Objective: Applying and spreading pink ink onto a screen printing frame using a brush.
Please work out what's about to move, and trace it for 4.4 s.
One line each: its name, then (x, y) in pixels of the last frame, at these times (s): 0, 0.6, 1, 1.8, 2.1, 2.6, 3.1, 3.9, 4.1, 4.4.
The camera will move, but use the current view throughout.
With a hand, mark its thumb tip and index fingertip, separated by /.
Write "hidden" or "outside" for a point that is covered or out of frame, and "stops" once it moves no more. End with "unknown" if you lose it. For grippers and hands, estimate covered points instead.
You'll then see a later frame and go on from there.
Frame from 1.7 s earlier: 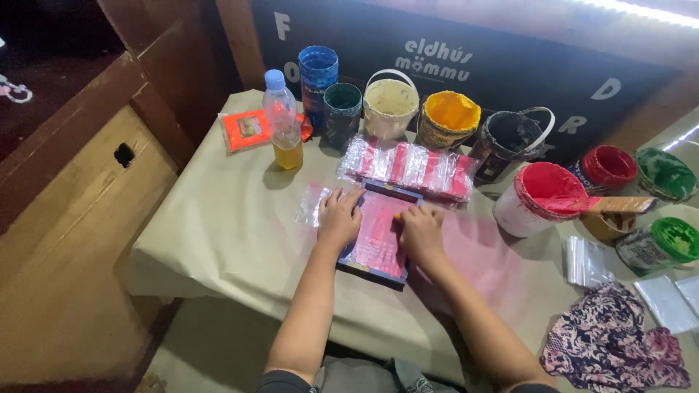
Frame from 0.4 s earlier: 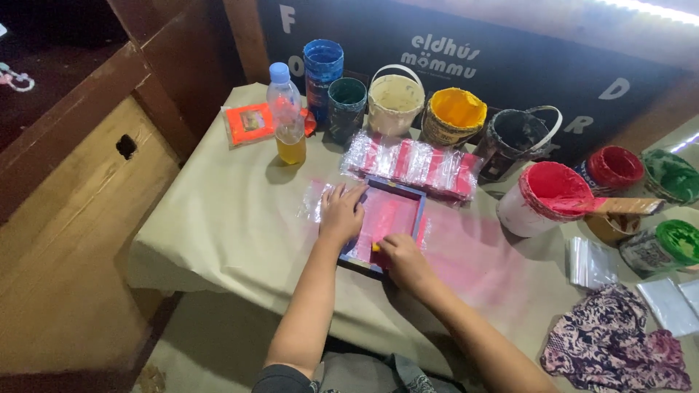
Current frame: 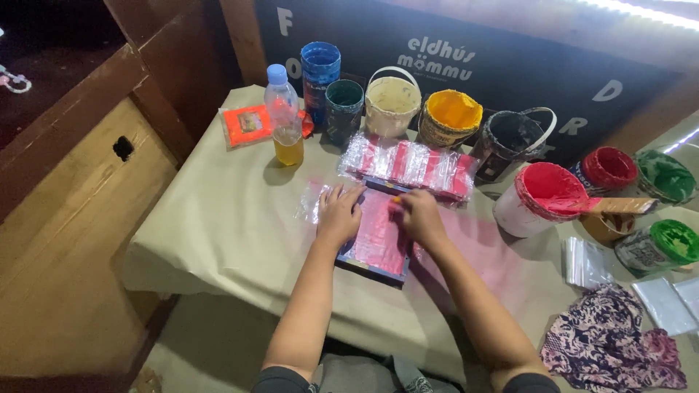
small yellow-handled squeegee: (401, 202) (386, 255) (398, 200) (378, 260) (382, 206) (369, 233) (379, 220) (372, 259) (381, 222) (375, 193)
right hand: (398, 209)/(395, 206) (390, 263)/(382, 254) (398, 204)/(392, 201) (382, 265)/(375, 258) (386, 208)/(379, 206) (366, 242)/(361, 232) (378, 233)/(374, 231) (377, 262)/(368, 256) (384, 229)/(377, 228) (376, 197)/(372, 191)

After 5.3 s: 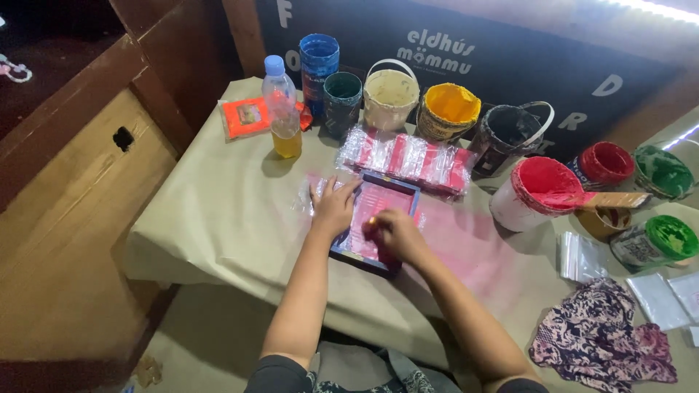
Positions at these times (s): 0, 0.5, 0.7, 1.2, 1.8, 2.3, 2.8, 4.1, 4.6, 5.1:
small yellow-handled squeegee: (375, 223) (374, 221) (372, 253) (394, 190) (381, 255) (402, 197) (384, 252) (384, 238) (401, 195) (393, 204)
left hand: (349, 197)/(362, 182) (352, 196)/(362, 182) (352, 196)/(362, 183) (356, 198)/(362, 182) (355, 198)/(364, 183) (355, 198)/(363, 183) (354, 198)/(363, 183) (361, 196)/(362, 185) (382, 246)/(374, 195) (372, 274)/(357, 204)
right hand: (377, 233)/(369, 229) (379, 228)/(369, 218) (379, 256)/(367, 249) (395, 192)/(391, 192) (387, 260)/(377, 252) (405, 203)/(402, 200) (390, 260)/(386, 252) (388, 244)/(385, 237) (401, 196)/(398, 195) (393, 208)/(391, 205)

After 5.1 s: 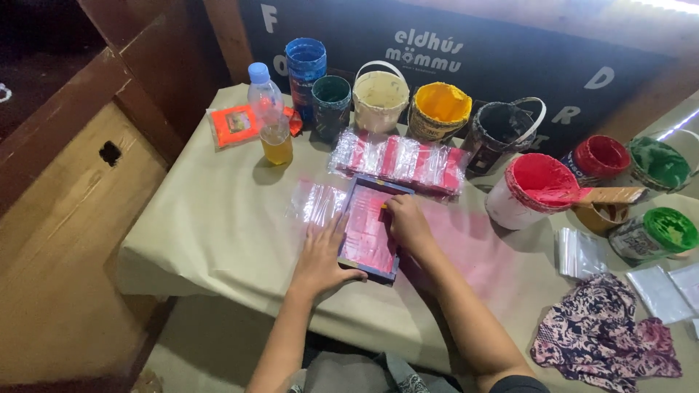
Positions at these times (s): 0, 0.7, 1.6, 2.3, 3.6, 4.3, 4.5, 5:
small yellow-handled squeegee: (388, 207) (380, 239) (374, 254) (373, 236) (368, 231) (356, 254) (359, 237) (354, 229)
right hand: (388, 212)/(385, 208) (382, 252)/(373, 249) (381, 260)/(370, 254) (374, 244)/(368, 237) (371, 242)/(363, 240) (358, 262)/(350, 253) (364, 245)/(355, 247) (350, 241)/(349, 238)

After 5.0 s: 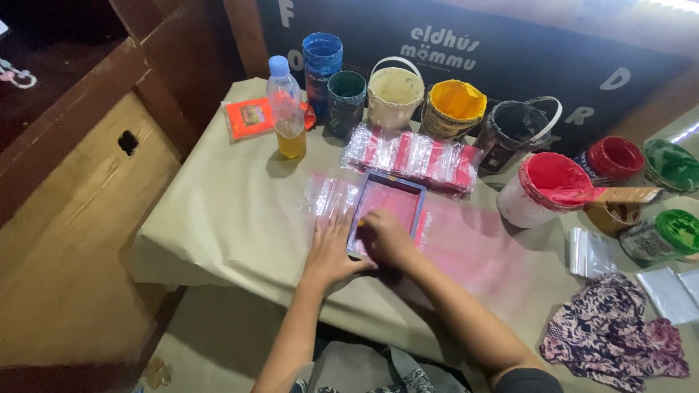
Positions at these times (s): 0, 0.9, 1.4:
small yellow-handled squeegee: (365, 224) (378, 225) (399, 204)
left hand: (377, 270)/(352, 209) (377, 270)/(352, 209) (368, 235)/(362, 205)
right hand: (361, 235)/(360, 233) (381, 234)/(373, 226) (395, 210)/(394, 214)

